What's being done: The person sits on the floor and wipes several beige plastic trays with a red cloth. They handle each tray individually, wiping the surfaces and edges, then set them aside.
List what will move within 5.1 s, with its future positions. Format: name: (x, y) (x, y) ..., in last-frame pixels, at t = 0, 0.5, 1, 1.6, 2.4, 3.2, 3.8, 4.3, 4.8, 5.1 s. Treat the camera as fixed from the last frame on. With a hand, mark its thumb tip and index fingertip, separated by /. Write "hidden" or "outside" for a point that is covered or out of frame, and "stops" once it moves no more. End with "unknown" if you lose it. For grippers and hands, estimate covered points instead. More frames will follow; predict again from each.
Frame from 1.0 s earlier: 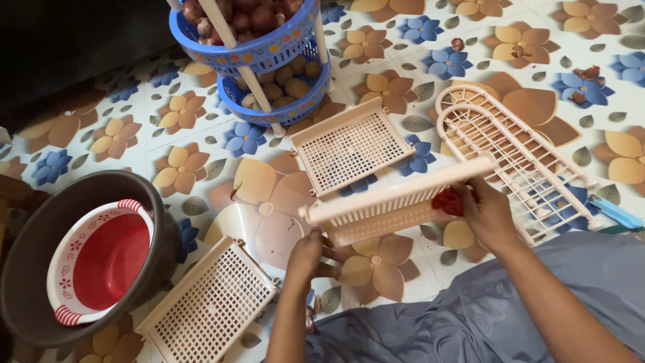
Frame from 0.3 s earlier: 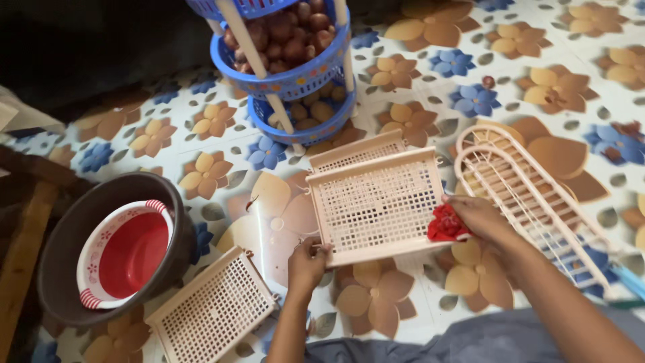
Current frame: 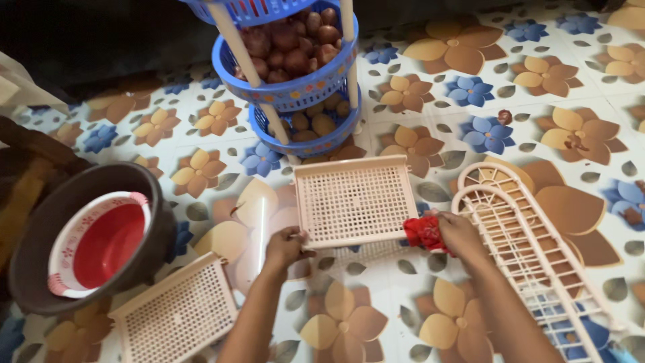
beige perforated plastic tray: (355, 203) (362, 191) (367, 185) (365, 187) (394, 221) (373, 179) (367, 187) stops
red cloth: (424, 232) (424, 226) (425, 219) (432, 220) (462, 239) (415, 249) (425, 246) (428, 237) (430, 230) (425, 230)
left hand: (303, 233)/(306, 232) (313, 221)/(307, 227) (323, 224)/(316, 216) (347, 221)/(353, 215) (334, 220)/(339, 202) (324, 211)/(323, 211) (317, 217)/(314, 216) (332, 213)/(317, 212) (343, 232)/(315, 205) (340, 230)/(315, 207)
right hand: (436, 211)/(426, 213) (432, 206)/(432, 204) (430, 202)/(434, 194) (445, 190)/(431, 191) (441, 208)/(436, 226) (402, 228)/(414, 215) (411, 222)/(447, 205) (415, 219)/(432, 202) (425, 212)/(431, 202) (425, 211)/(432, 201)

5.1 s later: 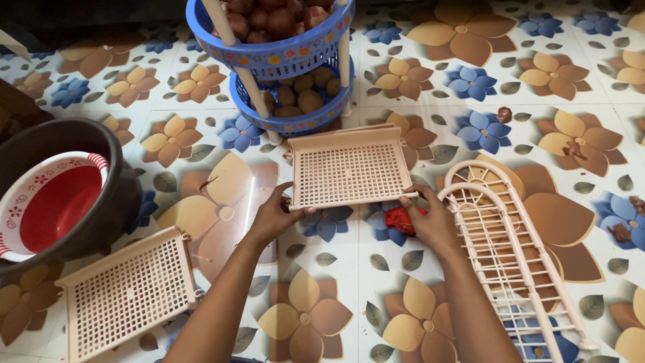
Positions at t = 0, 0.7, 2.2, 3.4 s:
beige perforated plastic tray: (349, 169) (348, 172) (328, 185) (328, 185)
beige perforated plastic tray: (128, 293) (128, 293) (102, 319) (221, 287)
red cloth: (402, 220) (407, 225) (203, 341) (310, 338)
left hand: (314, 212)/(291, 185) (310, 215)/(289, 195) (86, 323)/(73, 329) (213, 271)/(208, 269)
right hand: (404, 200)/(413, 190) (399, 205)/(414, 192) (179, 309)/(204, 301) (308, 308)/(310, 326)

